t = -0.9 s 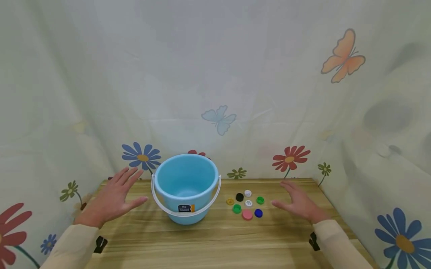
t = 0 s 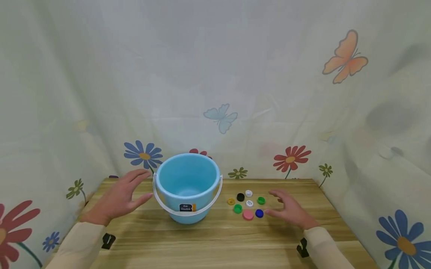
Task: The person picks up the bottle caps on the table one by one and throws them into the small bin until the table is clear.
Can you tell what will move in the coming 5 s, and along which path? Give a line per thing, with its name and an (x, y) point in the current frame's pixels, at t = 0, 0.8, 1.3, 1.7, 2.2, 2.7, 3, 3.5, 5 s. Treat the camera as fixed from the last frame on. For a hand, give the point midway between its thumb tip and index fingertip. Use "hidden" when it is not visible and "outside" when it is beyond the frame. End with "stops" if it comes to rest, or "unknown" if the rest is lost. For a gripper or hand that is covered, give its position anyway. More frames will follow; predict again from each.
left hand: (149, 184) (160, 188) (165, 194) (166, 194) (166, 194) (166, 195) (166, 196) (168, 196) (170, 196)
right hand: (261, 199) (257, 205) (255, 208) (255, 209) (253, 208) stops

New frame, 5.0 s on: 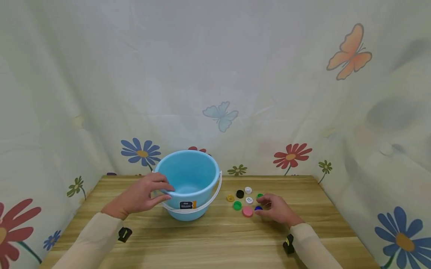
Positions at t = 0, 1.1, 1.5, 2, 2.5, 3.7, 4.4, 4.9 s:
blue bottle cap: (259, 209) (259, 210) (258, 210) (258, 210) (260, 208) (256, 197) (251, 193) (251, 192)
right hand: (251, 204) (251, 207) (252, 208) (252, 208) (253, 205) (249, 195) (245, 191) (245, 191)

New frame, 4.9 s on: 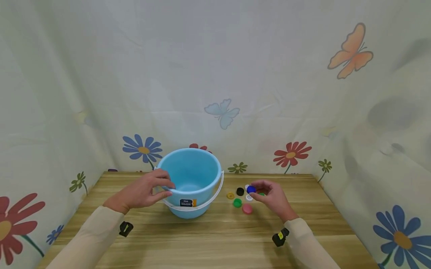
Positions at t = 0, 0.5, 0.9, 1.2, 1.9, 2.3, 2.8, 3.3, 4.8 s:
blue bottle cap: (251, 189) (250, 189) (250, 188) (250, 187) (246, 184) (243, 181) (239, 178) (235, 175) (220, 164)
right hand: (246, 188) (244, 187) (245, 187) (244, 186) (241, 182) (238, 179) (234, 177) (230, 173) (216, 163)

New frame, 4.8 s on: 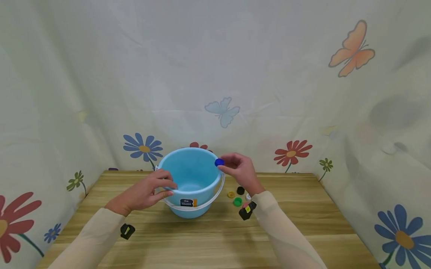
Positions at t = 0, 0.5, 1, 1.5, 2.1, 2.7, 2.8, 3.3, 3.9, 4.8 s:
blue bottle cap: (220, 162) (216, 161) (214, 160) (212, 160) (210, 165) hidden hidden hidden hidden hidden
right hand: (216, 161) (213, 160) (211, 159) (209, 159) (208, 159) (211, 160) (213, 160) (221, 165) (231, 171) (240, 176)

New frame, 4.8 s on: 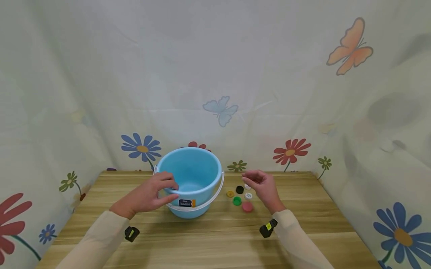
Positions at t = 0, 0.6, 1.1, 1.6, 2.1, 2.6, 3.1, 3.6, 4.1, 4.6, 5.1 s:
right hand: (239, 176) (243, 181) (245, 185) (246, 189) (244, 195) (243, 198) (241, 201) stops

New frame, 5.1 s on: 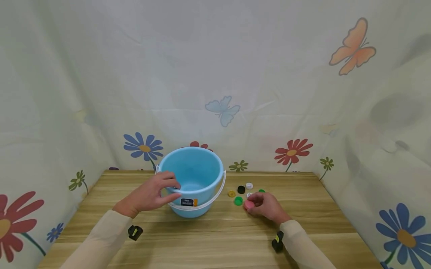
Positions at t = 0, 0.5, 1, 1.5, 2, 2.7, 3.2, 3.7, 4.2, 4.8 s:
pink bottle cap: (249, 205) (249, 202) (250, 197) (250, 193) (249, 186) (246, 180) (241, 174) (234, 167) (226, 163) (220, 161)
right hand: (243, 202) (243, 199) (243, 195) (244, 190) (244, 184) (240, 178) (235, 173) (229, 166) (221, 163) (215, 160)

